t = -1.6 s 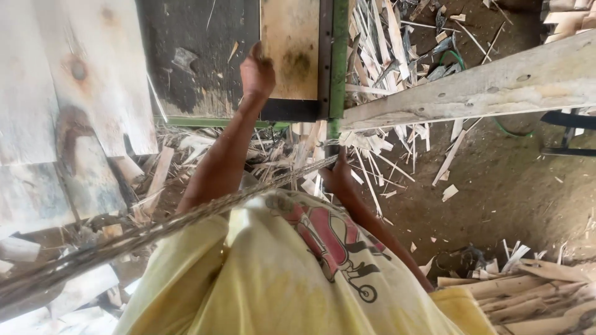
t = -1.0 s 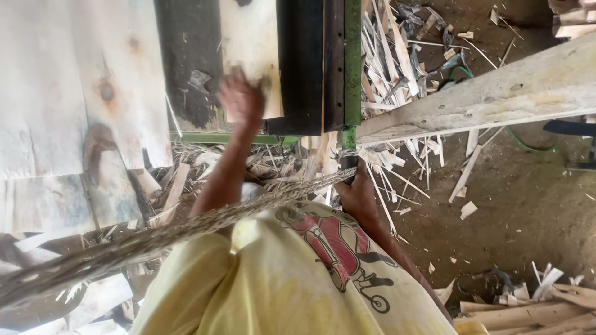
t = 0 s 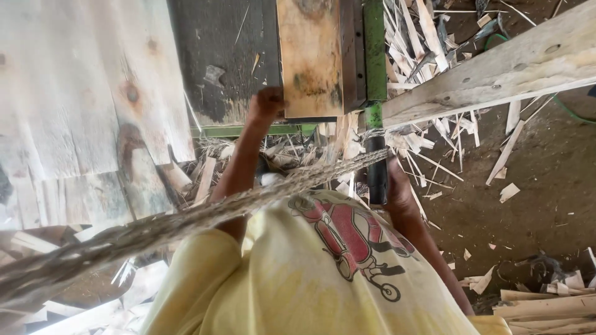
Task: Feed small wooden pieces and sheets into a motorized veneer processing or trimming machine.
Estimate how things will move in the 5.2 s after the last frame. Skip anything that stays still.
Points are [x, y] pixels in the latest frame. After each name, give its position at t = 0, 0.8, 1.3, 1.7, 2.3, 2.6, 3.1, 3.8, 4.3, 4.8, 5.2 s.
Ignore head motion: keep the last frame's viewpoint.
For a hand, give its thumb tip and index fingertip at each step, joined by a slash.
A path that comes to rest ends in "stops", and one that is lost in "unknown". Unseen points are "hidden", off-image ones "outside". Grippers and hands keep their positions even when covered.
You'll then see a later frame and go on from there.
green cutter blade lever with black handle: [374, 74] [386, 67] [380, 64] [368, 67] [371, 63] [357, 59] [360, 53] [346, 66] [338, 68] [338, 35] [338, 35]
orange-brown stained veneer piece: [310, 58] [322, 80] [321, 63] [320, 48] [322, 48] [321, 40] [279, 55] [281, 45] [232, 48] [235, 58] [235, 58]
left hand: [287, 103]/[286, 90] [250, 110]/[252, 102] [309, 100]/[295, 71] [309, 74]/[302, 46] [309, 68]/[305, 38] [314, 52]/[304, 34] [239, 53]/[255, 47] [247, 36]/[252, 32] [204, 71]/[192, 57] [246, 80]/[225, 66] [256, 89]/[237, 75]
right hand: [377, 165]/[368, 150] [352, 137]/[351, 137] [401, 140]/[378, 133] [360, 169]/[378, 128] [360, 163]/[373, 123] [344, 162]/[364, 131] [352, 159]/[373, 112] [344, 167]/[363, 140] [327, 160]/[347, 130] [312, 132]/[314, 127] [313, 111]/[310, 107]

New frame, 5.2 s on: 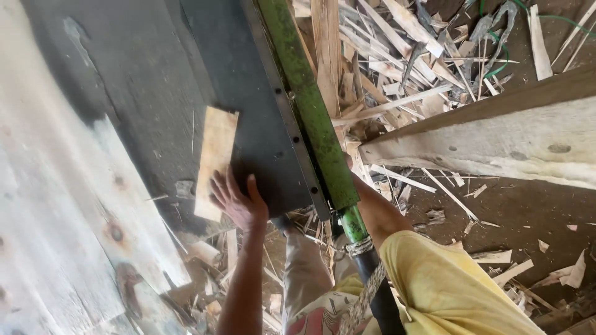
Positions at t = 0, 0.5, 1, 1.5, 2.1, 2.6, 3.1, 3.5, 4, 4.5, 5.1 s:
green cutter blade lever with black handle: [315, 130] [315, 130] [315, 130] [343, 140] [348, 140] [340, 117] [339, 123] [315, 137] [305, 131] stops
short pale veneer piece: hidden [345, 95] [325, 96] [220, 160] [249, 117] [254, 126] [210, 142] [193, 166] stops
left hand: [251, 175]/[227, 166] [247, 172]/[224, 163] [282, 184]/[286, 184] [164, 202]/[170, 198] [191, 137]/[192, 132] [204, 146]/[205, 143] [185, 191]/[191, 190] [231, 182]/[191, 177] [242, 171]/[220, 161] [257, 174]/[239, 161] [258, 168]/[241, 154]
right hand: [322, 146]/[318, 141] [354, 139]/[351, 132] [326, 215]/[321, 187] [376, 285]/[373, 232] [373, 271]/[380, 234] [365, 222]/[377, 192] [367, 236]/[369, 216] [345, 270]/[353, 225] [329, 209]/[324, 192] [290, 123]/[285, 120] [303, 89]/[302, 89]

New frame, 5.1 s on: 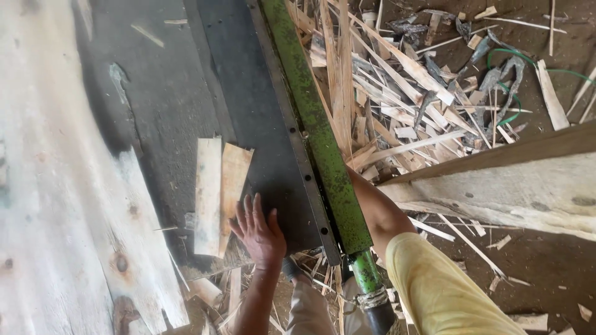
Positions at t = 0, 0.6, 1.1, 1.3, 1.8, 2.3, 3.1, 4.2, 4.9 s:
green cutter blade lever with black handle: [326, 163] [326, 163] [326, 163] [326, 163] [326, 163] [358, 178] [344, 183] [339, 175] [345, 180]
long pale veneer strip: hidden [339, 67] outside outside [231, 78] [276, 137] [296, 141] [291, 145] [205, 165]
left hand: [273, 209]/[256, 194] [272, 211]/[256, 195] [279, 191]/[256, 171] [287, 147]/[264, 107] [239, 151]/[225, 127] [282, 180]/[278, 167] [302, 176]/[279, 153] [294, 177]/[282, 156] [206, 169]/[217, 173]
right hand: [320, 130]/[319, 130] [339, 120]/[340, 123] [482, 55]/[473, 63] [485, 73]/[479, 80] [364, 212]/[370, 170] outside/[408, 266] [369, 324]/[384, 271] [375, 299]/[379, 257] [376, 313]/[388, 266]

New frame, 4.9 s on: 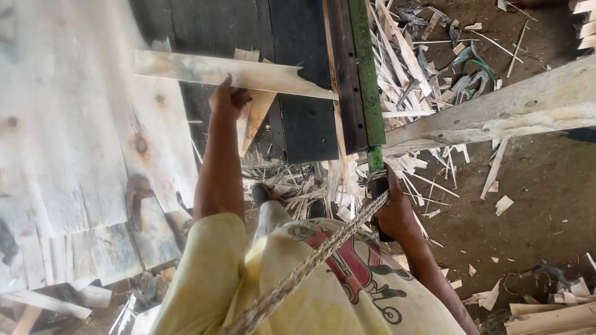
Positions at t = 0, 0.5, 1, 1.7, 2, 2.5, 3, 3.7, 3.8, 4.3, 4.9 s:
green cutter blade lever with black handle: [369, 93] [376, 95] [352, 108] [373, 108] [362, 103] [348, 95] [361, 85] stops
orange-brown stained veneer piece: [258, 110] [258, 110] [258, 110] [258, 110] [258, 110] [258, 110] [258, 110] [237, 122] [242, 141] [242, 216] outside
short pale veneer piece: [244, 98] [244, 98] [244, 98] [244, 98] [244, 98] [244, 98] [244, 98] [233, 98] [237, 122] [237, 194] outside
long pale veneer strip: [228, 73] [252, 89] [247, 92] [192, 55] [197, 70] [202, 103] [249, 80] [245, 122] [251, 136] [247, 170] outside
left hand: [229, 76]/[236, 84] [272, 96]/[272, 95] [274, 97]/[272, 94] [227, 74]/[226, 74] [237, 82]/[235, 80] [239, 116]/[228, 111] [242, 116]/[218, 85] [233, 110]/[230, 111] [246, 124]/[245, 131] [249, 182]/[251, 174] [104, 317]/[119, 295]
right hand: [367, 199]/[385, 163] [380, 200]/[394, 156] [357, 201]/[372, 174] [368, 198]/[380, 173] [359, 197]/[375, 169] [374, 196]/[372, 172] [259, 158]/[274, 138] [245, 164]/[254, 137] [261, 172]/[262, 146] [281, 199]/[272, 181] outside

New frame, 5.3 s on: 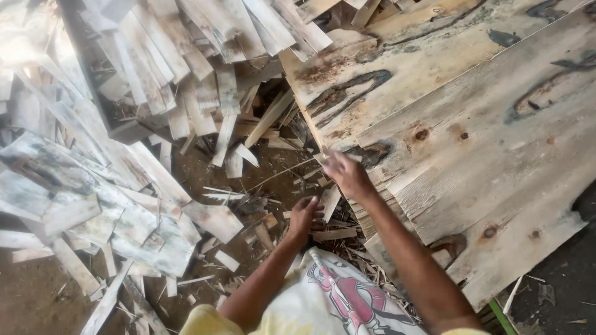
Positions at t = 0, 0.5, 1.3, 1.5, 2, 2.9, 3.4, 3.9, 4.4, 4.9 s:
large pale veneer sheet with knots: [508, 154] [508, 154] [487, 170] [488, 175] [495, 178] [463, 176] [463, 176] [465, 164] [484, 166] [489, 166]
ragged veneer sheet with dark bark stains: [410, 56] [410, 56] [410, 56] [410, 56] [410, 56] [410, 56] [410, 56] [345, 84] [358, 69] [359, 29]
left hand: [314, 201]/[315, 200] [349, 208]/[346, 199] [365, 155]/[357, 127] [367, 144]/[365, 136] [386, 152]/[388, 149] [327, 151]/[326, 149] [299, 150]/[287, 145] [323, 161]/[309, 127] [322, 140]/[322, 134] [300, 60]/[298, 71]
right hand: [328, 168]/[326, 150] [384, 256]/[399, 244] [380, 251]/[405, 255] [379, 253]/[408, 254] [378, 250]/[411, 254] [385, 254]/[414, 250] [368, 209]/[386, 187] [398, 201]/[403, 194] [406, 214]/[415, 203] [386, 221]/[399, 210]

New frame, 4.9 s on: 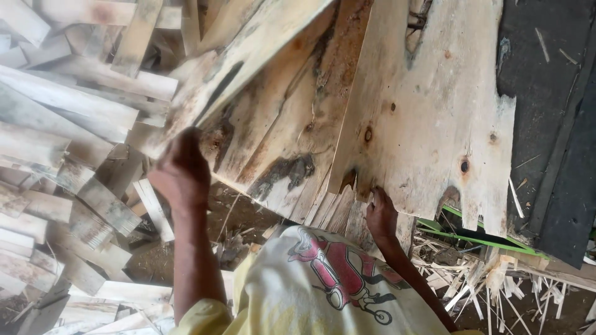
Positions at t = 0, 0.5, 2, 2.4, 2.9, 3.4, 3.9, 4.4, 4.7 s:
large pale veneer sheet with knots: [428, 107] [391, 51] stops
ragged veneer sheet with dark bark stains: [237, 61] [298, 98] [433, 136] [430, 134] [437, 123] [450, 122] [497, 184] [524, 183] [542, 204]
left hand: [195, 129]/[201, 137] [308, 216]/[303, 201] [315, 194]/[301, 170] [323, 186]/[318, 170] [321, 171]/[317, 170] [330, 178]/[330, 169] [365, 218]/[360, 224] [362, 238]/[367, 231] [405, 252]/[398, 239]
right hand: [370, 205]/[374, 189] [319, 160]/[341, 143] [418, 224]/[441, 218] [405, 216]/[420, 221] [394, 213]/[391, 209] [430, 212]/[450, 210] [431, 255]/[436, 251] [448, 270]/[447, 263] [458, 275]/[454, 272]

